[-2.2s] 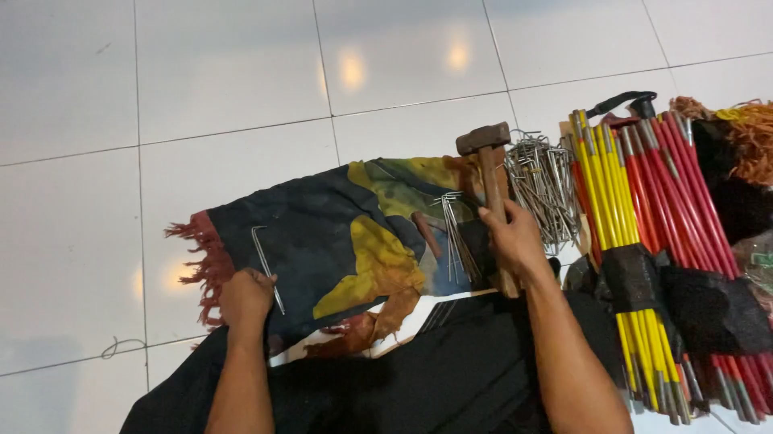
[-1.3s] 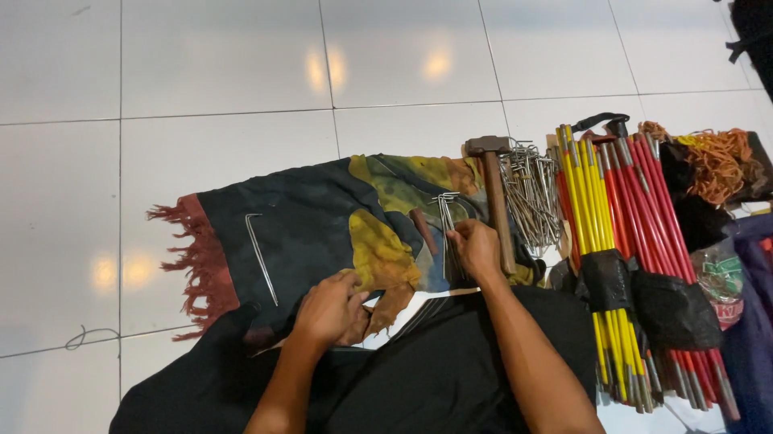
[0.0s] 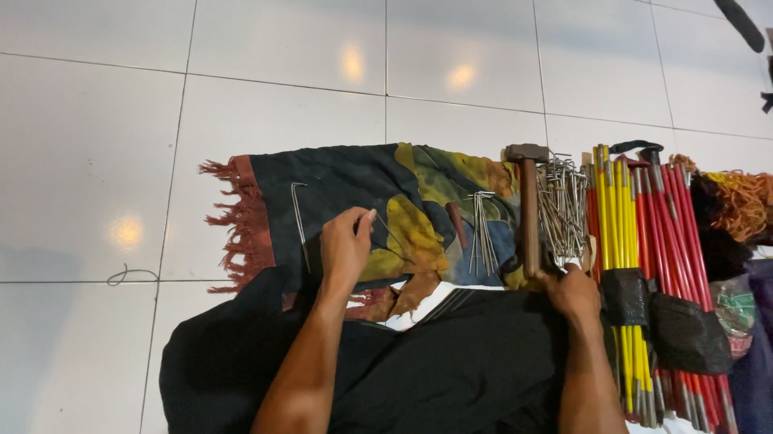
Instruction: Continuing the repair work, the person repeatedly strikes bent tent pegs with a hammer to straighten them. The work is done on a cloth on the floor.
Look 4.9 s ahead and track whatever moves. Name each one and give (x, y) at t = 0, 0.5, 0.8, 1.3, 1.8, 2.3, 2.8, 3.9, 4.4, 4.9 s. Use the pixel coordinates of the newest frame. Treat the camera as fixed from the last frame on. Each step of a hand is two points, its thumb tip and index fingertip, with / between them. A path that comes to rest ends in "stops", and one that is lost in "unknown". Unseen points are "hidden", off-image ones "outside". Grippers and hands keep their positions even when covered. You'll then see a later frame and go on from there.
hooked metal tent peg: (389, 233) (398, 242) (405, 241) (396, 234) (386, 226) (384, 236) hidden (434, 238) (419, 240) (413, 242)
dark gray and yellow rag: (529, 272) (561, 262) (638, 245) (399, 263) (404, 282) (475, 286) (411, 245) (427, 279) (408, 283) (406, 282)
left hand: (371, 215)/(375, 221) (386, 222)/(387, 227) (390, 223)/(392, 225) (393, 236)/(392, 244) (350, 204)/(359, 214) (350, 208)/(359, 224) (390, 236)/(397, 244) (415, 343)/(412, 388) unknown
right hand: (541, 275)/(561, 267) (583, 274)/(585, 263) (667, 273)/(665, 257) (393, 248)/(390, 225) (410, 260)/(419, 265) (523, 270)/(500, 269) (393, 255)/(398, 218) (426, 266)/(432, 272) (414, 267)/(417, 263) (416, 266)/(419, 256)

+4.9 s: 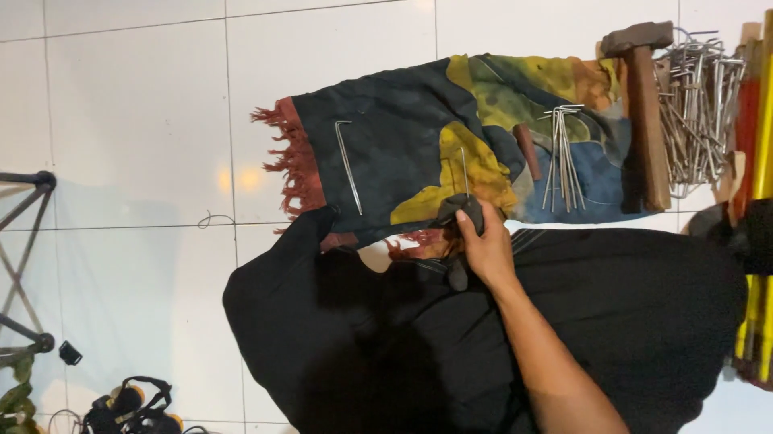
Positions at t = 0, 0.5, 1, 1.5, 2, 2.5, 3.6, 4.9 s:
hooked metal tent peg: (458, 184) (447, 188) (393, 150) (417, 169) (445, 191) (493, 210) (522, 224) (375, 170)
dark gray and yellow rag: (459, 225) (459, 234) (453, 246) (481, 196) (508, 217) (478, 218) (535, 204) (456, 267)
right hand: (461, 210)/(467, 199) (472, 218)/(465, 218) (472, 228)/(470, 233) (459, 215)/(488, 217) (587, 167)/(543, 191) (521, 177)/(487, 182) (575, 156)/(544, 167) (468, 246)/(464, 255)

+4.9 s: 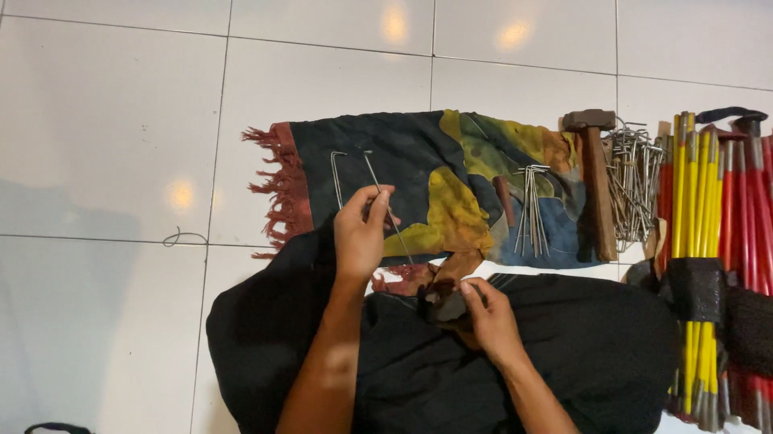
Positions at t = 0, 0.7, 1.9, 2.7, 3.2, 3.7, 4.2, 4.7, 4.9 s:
hooked metal tent peg: (386, 205) (348, 196) stops
hooked metal tent peg: hidden hidden hidden (428, 226) (450, 235) (442, 230) (434, 225) (425, 219) (428, 218)
dark gray and yellow rag: (449, 304) (470, 284) hidden (540, 267) (453, 258) (458, 262) (463, 302) (439, 267) (441, 275)
left hand: (382, 191)/(392, 191) (313, 180)/(309, 188) (535, 192)/(519, 192) (423, 202)/(415, 193) (445, 248)/(459, 223) (461, 246)/(466, 239) (427, 201)/(432, 209) (449, 226)/(445, 221) (410, 190)/(408, 191)
right hand: (463, 285)/(456, 293) (475, 257)/(468, 258) (430, 280)/(425, 288) (577, 245)/(556, 222) (448, 238)/(449, 221) (458, 250)/(456, 224) (466, 276)/(461, 279) (441, 249)/(439, 236) (441, 251)/(449, 260)

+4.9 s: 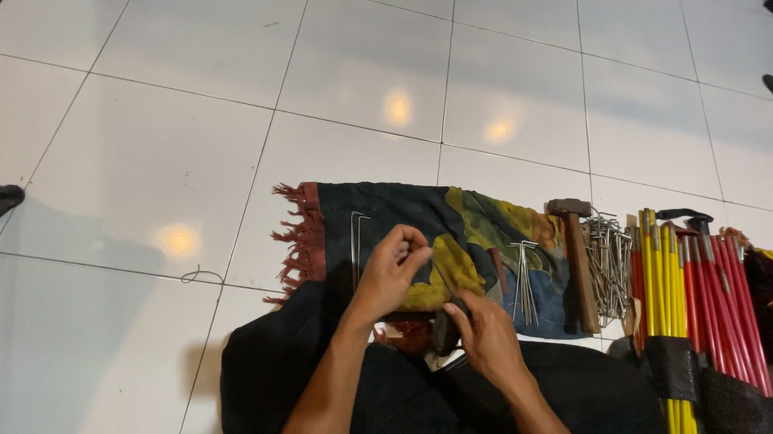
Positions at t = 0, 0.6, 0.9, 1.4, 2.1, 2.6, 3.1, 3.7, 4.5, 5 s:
hooked metal tent peg: (440, 274) (442, 261) (442, 269) (443, 281) (428, 233) (491, 290) (501, 301) (505, 310) (483, 298) (458, 283)
dark gray and yellow rag: (447, 328) (508, 330) (476, 287) (461, 319) (445, 315) (523, 277) (502, 313) (519, 299) (473, 313) (461, 322)
left hand: (428, 247)/(426, 248) (424, 245)/(426, 256) (446, 281)/(448, 287) (433, 256)/(432, 264) (437, 249)/(445, 258) (473, 296)/(474, 312) (480, 316)/(475, 333) (484, 319)/(477, 344) (479, 323)/(471, 349) (457, 317)/(444, 325)
right hand: (448, 305)/(454, 314) (530, 295)/(516, 302) (510, 291)/(496, 266) (456, 312)/(454, 311) (443, 308)/(447, 311) (534, 288)/(533, 262) (544, 274)/(508, 298) (568, 270)/(540, 264) (496, 299)/(490, 325) (472, 301)/(462, 294)

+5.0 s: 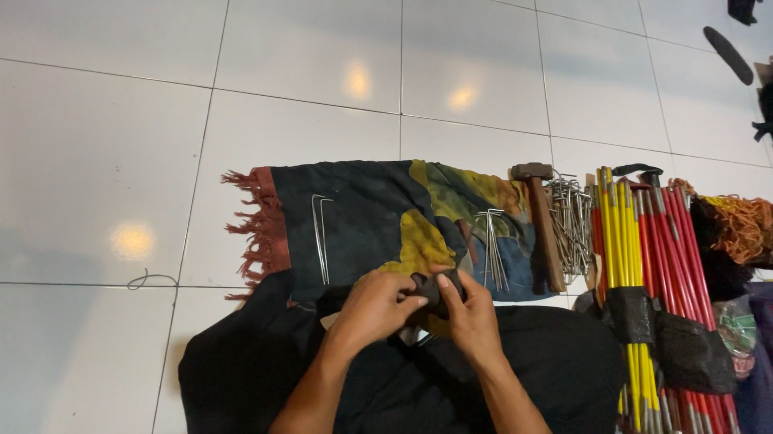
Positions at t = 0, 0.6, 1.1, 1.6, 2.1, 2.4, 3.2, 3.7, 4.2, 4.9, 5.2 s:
wooden-handled hammer: (542, 221) (542, 221) (542, 221) (542, 221) (542, 221) (542, 221) (541, 212) (576, 203) (460, 246) (427, 256) (434, 253)
hooked metal tent peg: (426, 261) (392, 246) (413, 251) (397, 238) (407, 250) (414, 248) (382, 234) (387, 232) (380, 237) stops
dark gray and yellow rag: (434, 297) (425, 317) (430, 318) (478, 308) (466, 312) (492, 291) stops
left hand: (427, 296)/(415, 305) (392, 236)/(407, 242) (426, 261)/(425, 259) (411, 246)/(406, 251) (417, 255)/(410, 252) (386, 228)/(387, 237) (340, 240)/(340, 241) (354, 241)/(348, 247) (357, 247)/(346, 256) stops
right hand: (441, 278)/(431, 272) (418, 306)/(428, 323) (437, 301)/(444, 327) (488, 286)/(484, 284) (436, 285)/(430, 283) (462, 268)/(457, 262) (534, 251)/(553, 250) (541, 246)/(541, 254) (472, 280)/(479, 280) (447, 292)/(461, 290) (448, 290)/(463, 291)

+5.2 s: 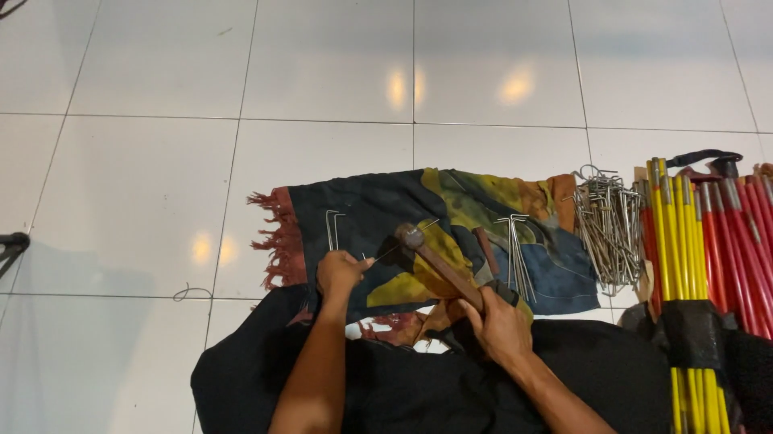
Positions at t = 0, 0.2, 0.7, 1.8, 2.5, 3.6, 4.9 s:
wooden-handled hammer: (443, 266) (434, 266) (423, 273) (451, 261) (447, 262) (430, 276) (443, 258)
hooked metal tent peg: (394, 247) (391, 248) (404, 242) (399, 246) (403, 245) (409, 232) (403, 244)
left hand: (373, 261)/(359, 270) (372, 261)/(359, 270) (373, 261)/(360, 271) (371, 261)/(359, 265) (375, 266)/(373, 267) (378, 267)/(376, 268) (394, 278)/(381, 279)

